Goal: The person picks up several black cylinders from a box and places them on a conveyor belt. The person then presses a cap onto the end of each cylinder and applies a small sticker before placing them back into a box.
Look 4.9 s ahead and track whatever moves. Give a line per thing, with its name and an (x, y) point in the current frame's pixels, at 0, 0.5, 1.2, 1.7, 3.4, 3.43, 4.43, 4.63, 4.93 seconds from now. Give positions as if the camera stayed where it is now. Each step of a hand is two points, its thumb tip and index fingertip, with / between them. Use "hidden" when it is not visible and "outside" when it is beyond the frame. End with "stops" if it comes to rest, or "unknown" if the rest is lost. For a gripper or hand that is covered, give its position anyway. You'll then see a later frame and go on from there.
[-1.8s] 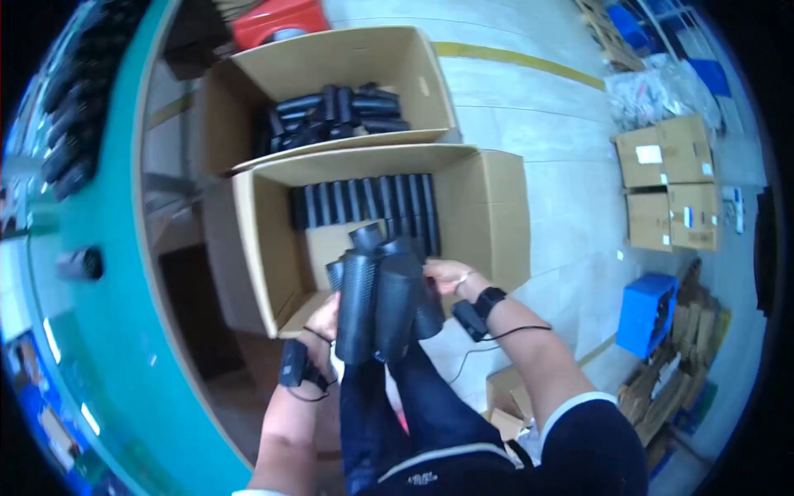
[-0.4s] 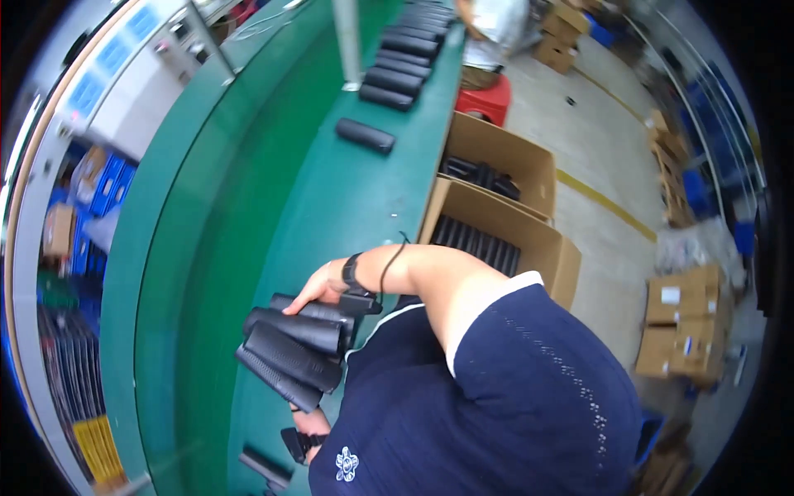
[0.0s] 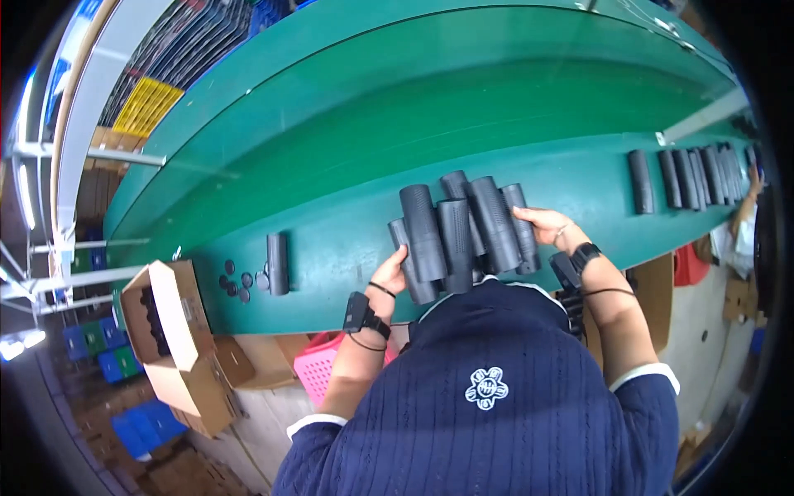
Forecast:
black cylinder: hidden (421, 216) (429, 173) (427, 170) (646, 180) (647, 181) (648, 187) stops
black cylinder: hidden (532, 212) (543, 212) (540, 212) (540, 212) (540, 212) (559, 243) (559, 248) (551, 240)
black cylinder: hidden (500, 214) (494, 199) stops
left hand: (399, 242)/(419, 240) (398, 241)/(380, 234) (398, 213)/(364, 208) (439, 175)/(401, 144) (450, 210)/(455, 208) (447, 210)/(451, 209) (554, 263)/(565, 224) (556, 262)/(565, 228) (546, 250)/(555, 223)
right hand: (512, 207)/(500, 214) (529, 206)/(540, 192) (537, 197)/(557, 176) (543, 193)/(560, 174) (638, 199)/(660, 178) (639, 198)/(661, 178) (574, 242)/(566, 224) (567, 247)/(563, 229) (546, 256)/(549, 219)

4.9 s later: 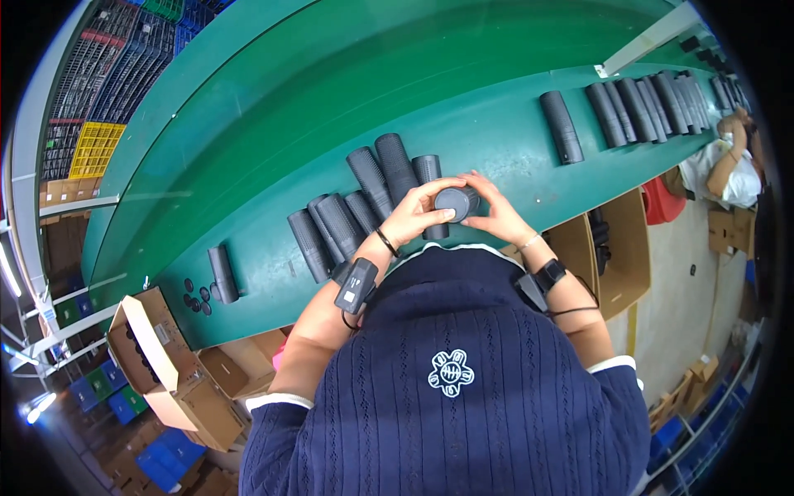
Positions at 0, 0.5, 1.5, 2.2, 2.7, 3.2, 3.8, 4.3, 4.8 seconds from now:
black cylinder: (454, 203) (450, 191) (562, 119) (562, 119) (562, 119) (562, 119) hidden hidden hidden
black cylinder: (396, 167) (396, 167) (449, 197) (533, 132) (535, 144) (535, 144) (535, 144) hidden hidden
black cylinder: (429, 186) (429, 186) (429, 186) (432, 198) (454, 181) (458, 194) (534, 136) (542, 143) (542, 143)
black cylinder: (370, 182) (370, 182) (370, 182) (370, 182) (370, 182) (370, 182) (407, 180) (439, 189) (469, 151)
left hand: (456, 214)/(464, 182) (443, 199)/(442, 170) (459, 216)/(457, 171) (450, 182)/(416, 146) (462, 201)/(455, 161) (469, 206)/(459, 171) (419, 178)/(393, 142) (450, 204)/(440, 170) (378, 177)/(355, 159)
right hand: (467, 218)/(464, 177) (461, 212)/(453, 172) (452, 206)/(443, 166) (534, 156)/(548, 121) (457, 213)/(453, 159) (453, 211)/(448, 169) (538, 157)/(543, 121) (455, 180)/(442, 167) (477, 183)/(486, 146)

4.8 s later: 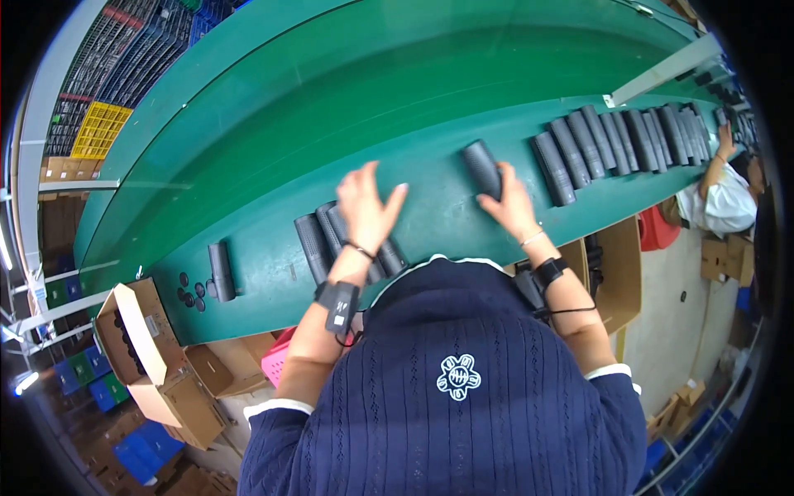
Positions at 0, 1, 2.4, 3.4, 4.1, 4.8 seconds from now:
black cylinder: (483, 170) (531, 167) stops
black cylinder: (386, 252) (434, 226) (631, 134) hidden hidden hidden
black cylinder: (358, 229) (358, 229) (400, 223) (433, 213) (597, 127) hidden
black cylinder: (331, 231) (331, 231) (331, 231) (331, 231) (348, 234) (413, 200)
left hand: (393, 188)/(372, 167) (448, 244)/(438, 207) (405, 217)/(384, 180) (450, 230)/(440, 193) (354, 224)/(324, 198) (428, 219)/(416, 186)
right hand: (487, 202)/(498, 166) (449, 234)/(441, 196) (627, 156)/(646, 146) (458, 195)/(445, 184) (590, 151)/(607, 128) (519, 141)/(518, 112)

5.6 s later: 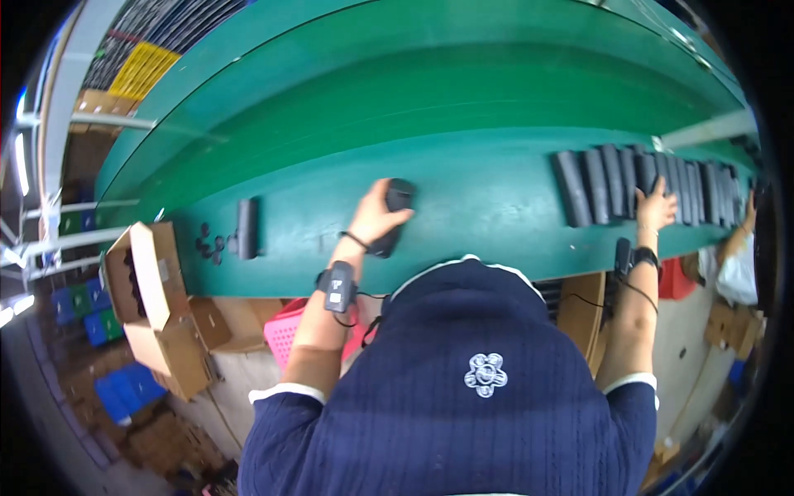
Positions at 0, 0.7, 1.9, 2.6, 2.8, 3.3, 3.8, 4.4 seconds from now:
black cylinder: (391, 217) (453, 209) (628, 173) hidden hidden hidden hidden hidden
left hand: (406, 214)/(388, 183) (462, 224)/(455, 190) (478, 208)/(477, 199) (630, 123)/(617, 133) (636, 132)/(623, 147) (625, 127)/(614, 142) (601, 108)/(589, 117) (559, 153)/(537, 119)
right hand: (639, 183)/(655, 169) (460, 198)/(463, 196) (609, 192)/(629, 173) (644, 239)/(627, 231) (644, 231)/(628, 219) (650, 219)/(650, 226) (634, 237)/(622, 233) (534, 311)/(530, 304)

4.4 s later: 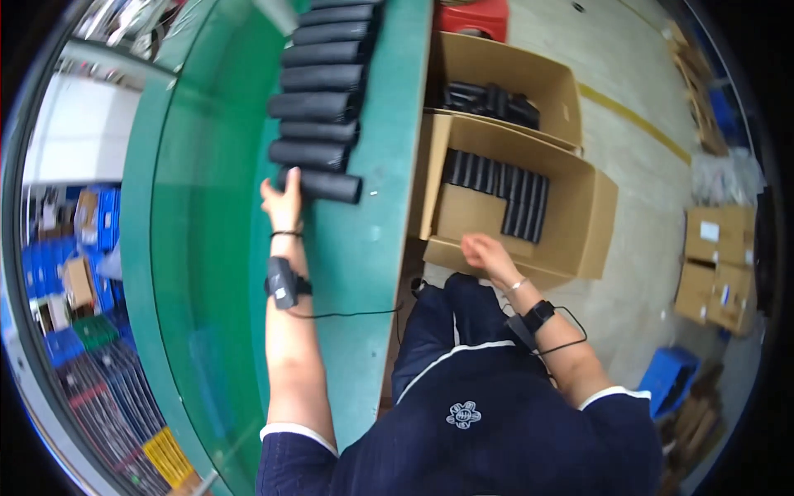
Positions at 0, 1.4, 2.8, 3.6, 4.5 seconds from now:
black cylinder: (320, 186) hidden (314, 250) stops
small bunch of black cylinders: (526, 205) (509, 222) (337, 387) stops
left hand: (297, 170)/(268, 180) (502, 218)/(498, 217) (321, 410)/(320, 379) (329, 404)/(325, 406) (324, 409)/(327, 408)
right hand: (471, 239)/(465, 239) (518, 224)/(519, 227) (332, 382)/(318, 366) (306, 346)/(277, 328) (313, 190)/(296, 179)

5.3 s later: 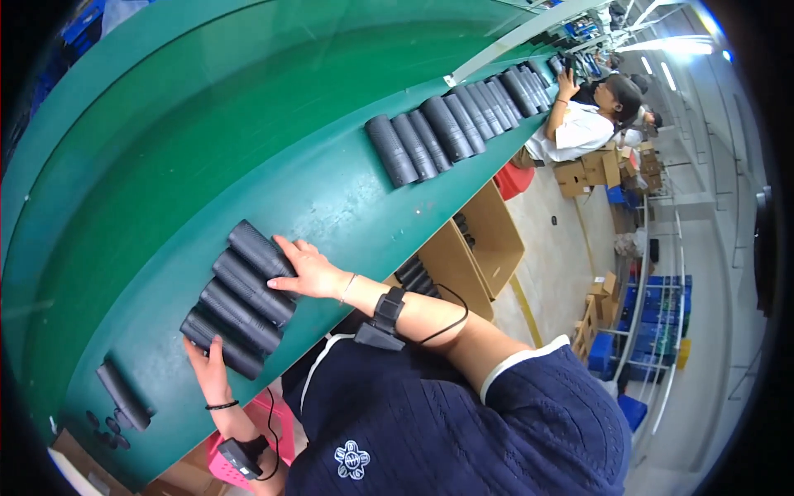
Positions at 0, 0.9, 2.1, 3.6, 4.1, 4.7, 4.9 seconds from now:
black cylinder: (221, 345) (229, 366) (218, 379) (383, 175) stops
black cylinder: (239, 316) (220, 316) (220, 316) (253, 315) (263, 321) (434, 129) hidden
black cylinder: (253, 288) (254, 270) (254, 270) (254, 270) (254, 270) (256, 270) (260, 281)
left hand: (217, 337)/(191, 324) (247, 364)/(219, 340) (244, 355)/(204, 339) (274, 330)/(240, 297) (283, 326)/(249, 304) (260, 251)/(216, 255) (266, 276)/(234, 254)
right hand: (275, 285)/(281, 234) (234, 336)/(226, 338) (240, 373)/(203, 352) (320, 216)/(313, 202) (264, 313)/(248, 311) (428, 151)/(447, 124) (397, 166)/(400, 135)

